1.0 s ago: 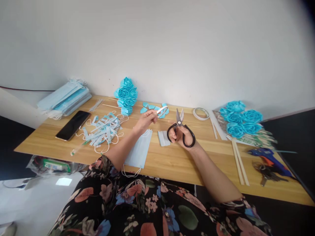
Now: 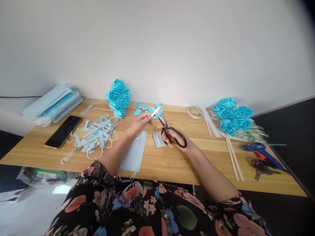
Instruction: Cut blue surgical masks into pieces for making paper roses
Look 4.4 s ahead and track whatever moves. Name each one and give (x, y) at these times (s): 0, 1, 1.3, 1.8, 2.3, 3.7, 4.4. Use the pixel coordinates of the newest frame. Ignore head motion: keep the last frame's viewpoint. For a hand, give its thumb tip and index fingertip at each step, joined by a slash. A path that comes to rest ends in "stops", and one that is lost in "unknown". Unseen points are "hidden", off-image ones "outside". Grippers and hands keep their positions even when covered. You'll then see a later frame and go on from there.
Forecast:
thin white tape roll: (156, 112) (158, 115) (160, 116) stops
left hand: (153, 117)/(154, 118) (155, 120)/(158, 122) (157, 123)/(158, 125) (158, 126)/(160, 126) (157, 122)/(157, 127) (155, 121)/(154, 127) (157, 122)/(154, 129)
right hand: (169, 130)/(157, 128) (166, 133)/(156, 135) (169, 133)/(157, 135) (168, 132)/(156, 133) (166, 132)/(157, 133) (166, 135)/(157, 136) (166, 134)/(157, 136)

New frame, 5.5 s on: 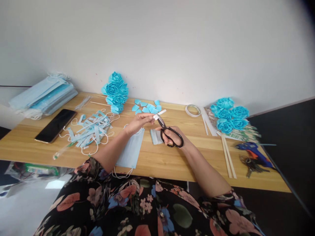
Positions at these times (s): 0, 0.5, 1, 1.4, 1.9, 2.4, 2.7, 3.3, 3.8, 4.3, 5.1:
black-handled scissors: (167, 132) (196, 119) (204, 110) (183, 125) (172, 139) (174, 147) stops
thin white tape roll: (160, 113) (164, 119) (191, 138) (191, 134) stops
small blue-white mask piece: (156, 137) (156, 137) (156, 137) (156, 137) (157, 135) (157, 122) (152, 124) (150, 117) (152, 120) stops
left hand: (155, 117)/(154, 123) (162, 121)/(160, 125) (188, 153)/(197, 146) (150, 130)/(151, 128) (153, 129)/(152, 130) (153, 118)/(150, 118) (154, 121)/(154, 119) (150, 116)/(152, 118) (152, 119)/(154, 122) (153, 121)/(153, 123) (153, 123)/(155, 123)
right hand: (164, 130)/(155, 132) (190, 117)/(182, 108) (194, 112)/(195, 100) (177, 118)/(176, 119) (174, 133)/(174, 137) (158, 120)/(159, 125) (155, 123)/(155, 125) (159, 124)/(156, 121) (159, 123)/(158, 124) (158, 124)/(157, 124) (157, 125)/(158, 126)

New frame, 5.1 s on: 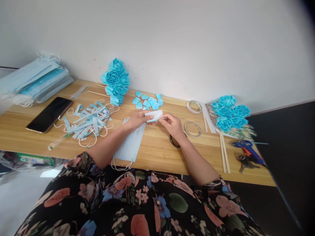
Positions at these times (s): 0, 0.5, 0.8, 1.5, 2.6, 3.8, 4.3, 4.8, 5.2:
left hand: (155, 117)/(156, 117) (157, 121)/(159, 114) (156, 121)/(159, 112) (156, 118)/(157, 116) (157, 119)/(155, 123) (161, 122)/(159, 122) (155, 112)/(151, 116) (157, 113)/(151, 118) (158, 114)/(152, 119)
right hand: (159, 120)/(159, 120) (158, 120)/(159, 121) (158, 120)/(160, 109) (156, 122)/(156, 110) (155, 122)/(155, 112) (161, 117)/(160, 118) (165, 117)/(161, 110) (160, 121)/(151, 119) (157, 120)/(153, 119)

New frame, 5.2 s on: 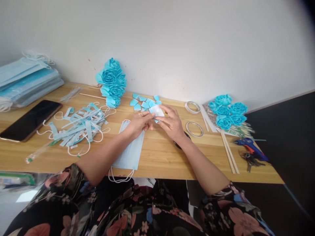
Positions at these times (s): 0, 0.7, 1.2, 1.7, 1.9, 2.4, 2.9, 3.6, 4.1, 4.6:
small blue-white mask piece: (157, 112) (156, 112) (158, 112) (159, 113) (159, 114) (161, 121) (158, 122) stops
left hand: (160, 113)/(153, 119) (158, 116)/(154, 120) (160, 116)/(155, 120) (159, 116)/(153, 119) (158, 115)/(153, 118) (160, 120)/(156, 126) (159, 117)/(153, 124) (159, 116)/(152, 124) (159, 117)/(152, 125) (159, 116)/(154, 122)
right hand: (158, 120)/(154, 120) (160, 117)/(161, 117) (161, 116)/(162, 108) (159, 119)/(157, 112) (159, 119)/(159, 117) (161, 117)/(160, 113) (164, 120)/(160, 119) (162, 119)/(158, 117) (161, 118)/(159, 117) (162, 121)/(157, 121)

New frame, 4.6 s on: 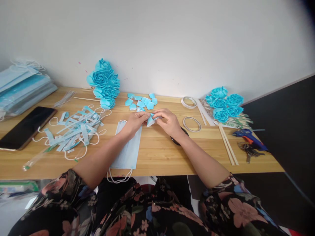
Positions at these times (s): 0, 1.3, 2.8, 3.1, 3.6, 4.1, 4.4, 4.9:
small blue-white mask piece: (151, 120) (154, 120) (156, 112) (155, 113) (158, 117) (156, 116) stops
left hand: (153, 114)/(150, 121) (154, 116)/(153, 119) (155, 116)/(151, 120) (155, 117)/(150, 121) (156, 120)/(149, 125) (155, 119)/(148, 125) (152, 110)/(150, 120) (157, 118)/(150, 122)
right hand: (157, 118)/(153, 119) (150, 122)/(148, 112) (156, 114)/(158, 119) (155, 115)/(157, 119) (153, 117)/(158, 121) (155, 115)/(159, 120) (156, 114)/(161, 119) (159, 111)/(157, 112)

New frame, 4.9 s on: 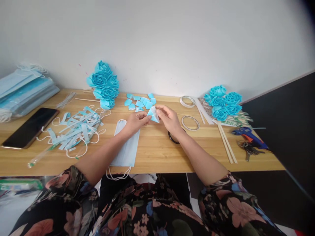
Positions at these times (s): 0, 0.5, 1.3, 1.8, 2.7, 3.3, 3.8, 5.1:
right hand: (156, 110)/(155, 111) (153, 115)/(154, 116) (153, 115)/(156, 113) (154, 114)/(156, 104) (156, 110)/(156, 118) (152, 115)/(155, 119) (168, 100)/(169, 105) (151, 119)/(151, 116)

